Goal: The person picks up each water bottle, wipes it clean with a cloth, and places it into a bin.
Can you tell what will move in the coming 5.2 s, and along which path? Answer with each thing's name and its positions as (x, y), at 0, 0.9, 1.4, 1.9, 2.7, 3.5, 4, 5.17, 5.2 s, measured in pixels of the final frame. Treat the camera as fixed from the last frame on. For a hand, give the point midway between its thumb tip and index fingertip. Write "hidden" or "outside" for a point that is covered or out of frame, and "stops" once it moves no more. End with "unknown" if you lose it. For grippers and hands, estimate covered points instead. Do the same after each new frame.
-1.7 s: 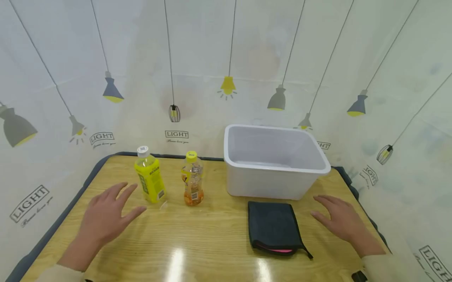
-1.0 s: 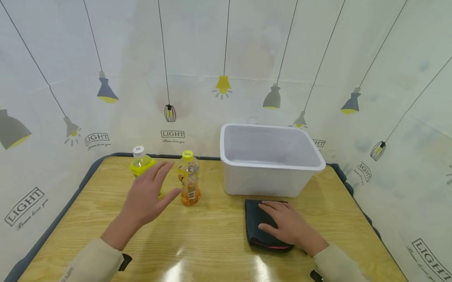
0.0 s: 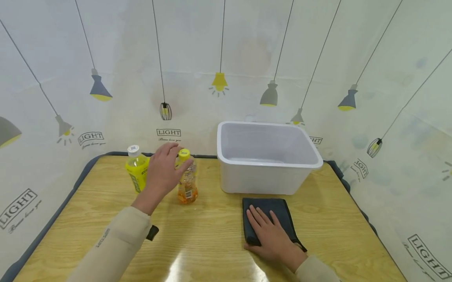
clear orange-drink bottle with yellow cap: (186, 179) (204, 193) (217, 199) stops
dark folded cloth: (268, 222) (252, 204) (241, 201) (230, 194) (233, 198) (247, 212) (235, 216) (229, 193) (229, 193)
left hand: (190, 154) (209, 166) (222, 174) stops
right hand: (244, 224) (247, 199) (244, 185) (229, 180) (233, 193) (231, 216) (231, 198) (232, 191) (232, 191)

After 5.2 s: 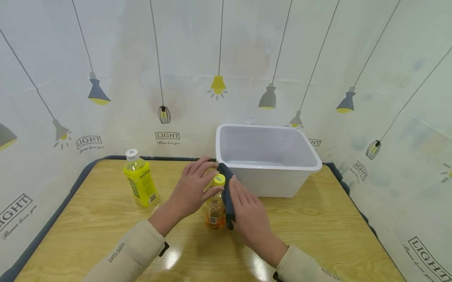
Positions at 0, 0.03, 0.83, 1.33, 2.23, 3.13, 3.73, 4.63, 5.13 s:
dark folded cloth: (229, 196) (229, 196) (247, 218) (242, 217) (228, 195) (232, 200) (247, 219) (243, 212) (242, 209)
right hand: (231, 194) (231, 194) (231, 225) (230, 212) (227, 185) (233, 196) (230, 222) (239, 208) (243, 198)

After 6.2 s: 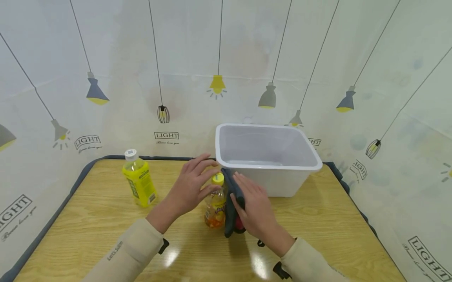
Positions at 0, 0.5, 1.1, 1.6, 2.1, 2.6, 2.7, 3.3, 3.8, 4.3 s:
clear orange-drink bottle with yellow cap: (215, 202) (212, 204) (199, 204) stops
dark folded cloth: (234, 201) (230, 203) (215, 196) (211, 194) (216, 201) (231, 215) (232, 215) (224, 216) (218, 199) (213, 195)
left hand: (222, 178) (218, 179) (205, 178) stops
right hand: (232, 183) (231, 191) (212, 185) (214, 190) (219, 197) (217, 218) (218, 220) (215, 205) (216, 183) (215, 192)

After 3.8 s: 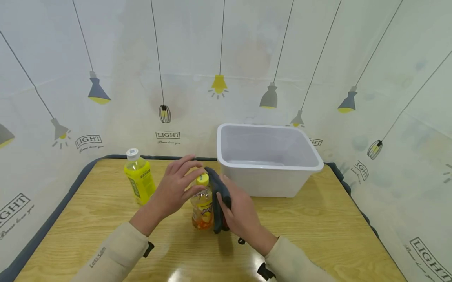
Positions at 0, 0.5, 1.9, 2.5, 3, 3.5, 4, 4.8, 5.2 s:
dark folded cloth: (220, 199) (215, 195) (226, 217) (219, 195) (213, 193) (218, 200) (233, 216) (228, 211) (227, 208)
right hand: (218, 183) (217, 192) (217, 205) (215, 182) (215, 190) (218, 195) (219, 221) (223, 207) (226, 199)

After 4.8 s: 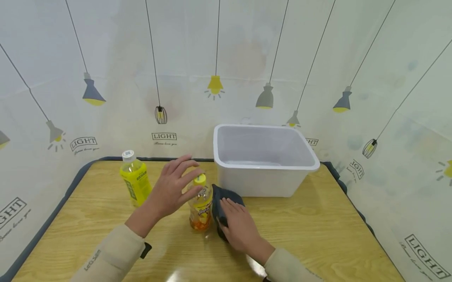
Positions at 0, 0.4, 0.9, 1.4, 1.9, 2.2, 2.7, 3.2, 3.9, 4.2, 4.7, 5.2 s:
dark folded cloth: (225, 211) (224, 208) (221, 207) (218, 198) (210, 195) (211, 195) (216, 204) (231, 219) (221, 221) (219, 210) (211, 195) (213, 195)
right hand: (220, 208) (223, 200) (223, 195) (218, 185) (208, 187) (212, 192) (217, 197) (216, 222) (214, 203) (216, 193) (211, 187) (216, 192)

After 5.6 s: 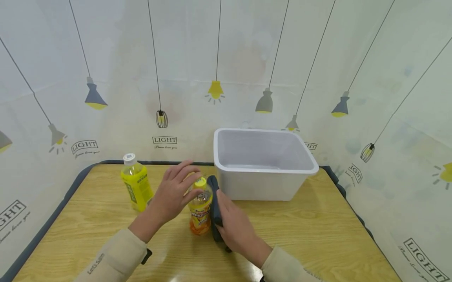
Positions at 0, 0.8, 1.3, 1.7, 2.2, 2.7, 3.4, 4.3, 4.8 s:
dark folded cloth: (217, 211) (230, 219) (219, 212) (213, 197) (213, 198) (219, 216) (233, 219) (226, 212) (224, 214)
right hand: (218, 202) (215, 218) (215, 195) (212, 189) (216, 194) (216, 213) (218, 224) (224, 206) (225, 200)

